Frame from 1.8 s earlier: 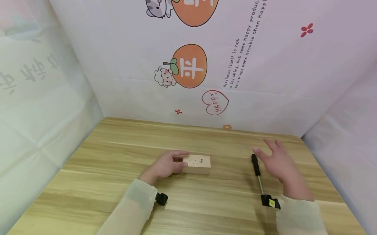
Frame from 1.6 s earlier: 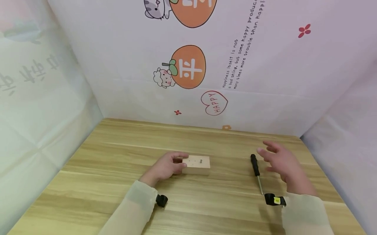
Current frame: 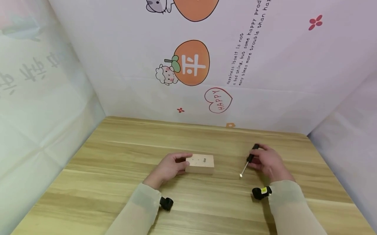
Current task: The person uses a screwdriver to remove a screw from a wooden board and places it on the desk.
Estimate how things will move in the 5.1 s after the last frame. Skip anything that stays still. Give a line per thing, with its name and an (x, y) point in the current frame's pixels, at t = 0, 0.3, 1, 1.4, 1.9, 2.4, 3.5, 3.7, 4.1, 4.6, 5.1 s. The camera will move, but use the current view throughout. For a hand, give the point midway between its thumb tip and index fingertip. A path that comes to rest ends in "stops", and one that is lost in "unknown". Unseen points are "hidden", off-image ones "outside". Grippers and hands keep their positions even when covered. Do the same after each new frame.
black-handled screwdriver: (250, 159) (253, 139) (217, 139) (212, 142) (208, 143) (205, 145) (205, 147) (206, 148) (207, 151) (205, 150) (204, 148)
right hand: (258, 146) (266, 129) (224, 126) (218, 130) (212, 133) (204, 139) (203, 139) (203, 135) (209, 139) (205, 136) (203, 143)

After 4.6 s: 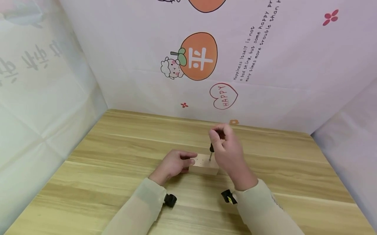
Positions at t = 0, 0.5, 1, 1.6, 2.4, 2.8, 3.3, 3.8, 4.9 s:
right hand: (212, 133) (209, 139) (208, 131) (208, 139) (208, 136) (208, 140) (210, 142) (211, 134) (209, 133)

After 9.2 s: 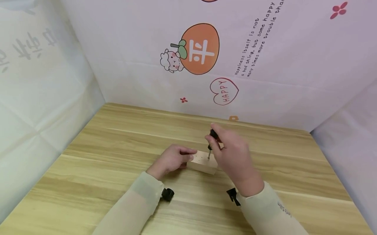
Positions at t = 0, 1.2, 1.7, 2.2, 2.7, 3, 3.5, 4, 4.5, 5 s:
right hand: (211, 133) (209, 132) (206, 132) (204, 136) (203, 137) (206, 139) (211, 132) (208, 134) (207, 135) (202, 138)

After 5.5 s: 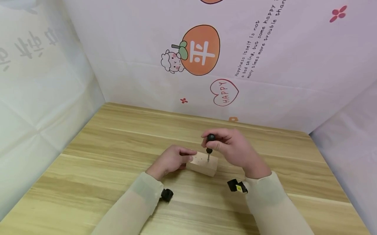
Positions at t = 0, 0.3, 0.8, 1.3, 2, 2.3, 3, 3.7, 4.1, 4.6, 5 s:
right hand: (207, 141) (208, 132) (205, 136) (206, 139) (208, 138) (205, 135) (206, 138) (204, 138) (209, 135) (206, 139) (209, 138)

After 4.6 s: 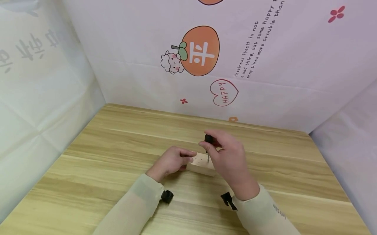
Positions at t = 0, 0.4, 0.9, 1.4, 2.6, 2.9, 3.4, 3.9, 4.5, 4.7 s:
right hand: (206, 139) (209, 138) (205, 139) (208, 136) (210, 133) (208, 135) (207, 137) (206, 133) (209, 134) (212, 131)

